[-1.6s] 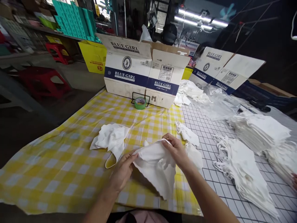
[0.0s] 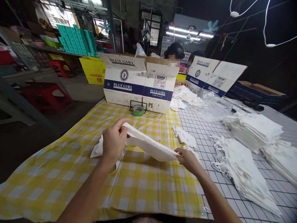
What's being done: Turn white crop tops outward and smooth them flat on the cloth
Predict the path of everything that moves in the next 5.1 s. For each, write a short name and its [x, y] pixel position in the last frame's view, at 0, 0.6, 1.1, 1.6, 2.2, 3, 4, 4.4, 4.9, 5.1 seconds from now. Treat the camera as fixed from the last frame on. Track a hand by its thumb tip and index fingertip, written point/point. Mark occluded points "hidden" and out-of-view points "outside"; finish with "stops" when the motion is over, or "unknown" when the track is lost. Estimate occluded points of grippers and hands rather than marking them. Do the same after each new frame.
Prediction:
white scalloped crop top: [149, 144] [160, 137] [156, 172] [156, 173] [156, 170] [159, 158] [158, 164] [154, 169] [156, 175] [157, 175]
left hand: [125, 127]/[130, 121] [125, 135]/[131, 128] [121, 187]/[128, 184] [123, 188]/[129, 182] [135, 174]/[136, 173] [146, 141]/[144, 144] [140, 151]/[142, 151] [124, 176]/[125, 176] [119, 179]/[122, 169] [124, 181]/[126, 176]
right hand: [178, 156]/[175, 155] [197, 150]/[191, 142] [191, 192]/[186, 184] [189, 194]/[185, 185] [182, 182]/[181, 177] [165, 143]/[166, 147] [166, 160]/[163, 159] [186, 187]/[179, 181] [195, 204]/[183, 192] [194, 203]/[185, 195]

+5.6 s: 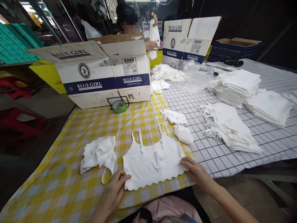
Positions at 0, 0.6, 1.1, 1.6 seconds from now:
white scalloped crop top: [154, 164] [148, 166] [151, 149] [148, 147]
left hand: [124, 183]/[131, 177] [106, 163]/[110, 156] [127, 139]/[127, 141] [125, 138]/[125, 140]
right hand: [191, 170]/[179, 165] [193, 140]/[189, 140] [172, 127]/[174, 131] [161, 128]/[158, 125]

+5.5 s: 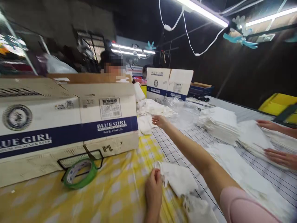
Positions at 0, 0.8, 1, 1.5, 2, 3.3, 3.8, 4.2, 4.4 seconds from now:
folded white crop top: [200, 211] [199, 212] [203, 218] outside stops
left hand: [159, 173]/[161, 173] [172, 213]/[166, 207] outside [173, 200]/[168, 192] [173, 175]/[172, 164] [170, 172]/[166, 168] [170, 169]/[166, 166] [169, 168]/[167, 166] [169, 167]/[166, 165]
right hand: [153, 115]/[152, 116] outside/[223, 206] outside/[220, 219] [207, 185]/[202, 179] [186, 171]/[184, 169] [188, 173]/[185, 165] [182, 179]/[180, 167] [186, 171]/[183, 175] [186, 171]/[184, 174]

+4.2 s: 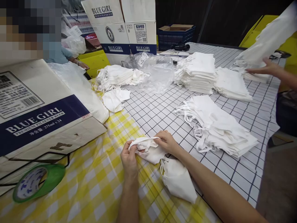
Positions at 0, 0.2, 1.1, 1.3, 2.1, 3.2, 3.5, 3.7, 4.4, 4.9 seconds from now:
small white crop top: [148, 149] [148, 149] [144, 148] [146, 148] [144, 148] [146, 152] [137, 133] [127, 112] [115, 104] [114, 102]
left hand: [136, 143]/[135, 142] [135, 143]/[133, 141] [128, 146]/[128, 143] [126, 147]/[126, 145] [129, 146]/[128, 144] [135, 144]/[137, 142] [130, 144]/[131, 135] [130, 143]/[132, 135] [132, 142]/[135, 136] [133, 142]/[134, 137]
right hand: [155, 139]/[154, 143] [155, 139]/[154, 142] [151, 147]/[151, 147] [158, 134]/[155, 133] [154, 139]/[150, 136] [149, 142]/[146, 141] [139, 121]/[140, 122] [127, 104]/[129, 106] [116, 99]/[118, 98] [129, 100]/[130, 95]

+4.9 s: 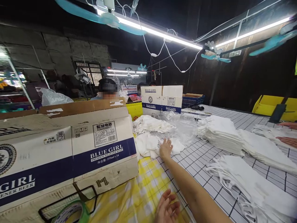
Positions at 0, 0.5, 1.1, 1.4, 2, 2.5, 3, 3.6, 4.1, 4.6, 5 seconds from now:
crumpled white crop top: [173, 146] [155, 141] hidden hidden hidden hidden hidden hidden hidden hidden hidden
left hand: [169, 196]/[167, 190] [169, 196]/[167, 190] [171, 196]/[170, 190] [177, 196]/[176, 189] outside unknown
right hand: [162, 144]/[163, 140] [159, 136]/[161, 134] [180, 166]/[176, 159] outside unknown

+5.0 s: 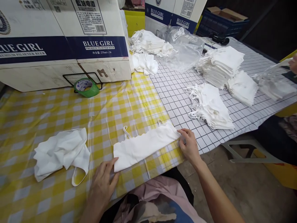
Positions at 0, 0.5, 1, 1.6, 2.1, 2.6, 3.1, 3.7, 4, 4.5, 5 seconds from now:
folded white crop top: [146, 146] [136, 146] [132, 154] [144, 146] stops
left hand: [118, 170]/[118, 159] [119, 169]/[123, 163] [116, 175]/[119, 170] [115, 175]/[120, 169] [114, 177]/[117, 167] [113, 171]/[116, 169] [106, 142]/[108, 141] [114, 145]/[111, 138] [112, 144]/[111, 137] [107, 145]/[108, 139] [109, 149]/[109, 141]
right hand: [182, 139]/[177, 132] [140, 157]/[132, 157] [140, 171]/[137, 162] [169, 134]/[169, 132] [165, 149]/[162, 141] [159, 149]/[156, 143] [161, 138]/[162, 141] [173, 137]/[171, 134] [177, 135]/[174, 133] stops

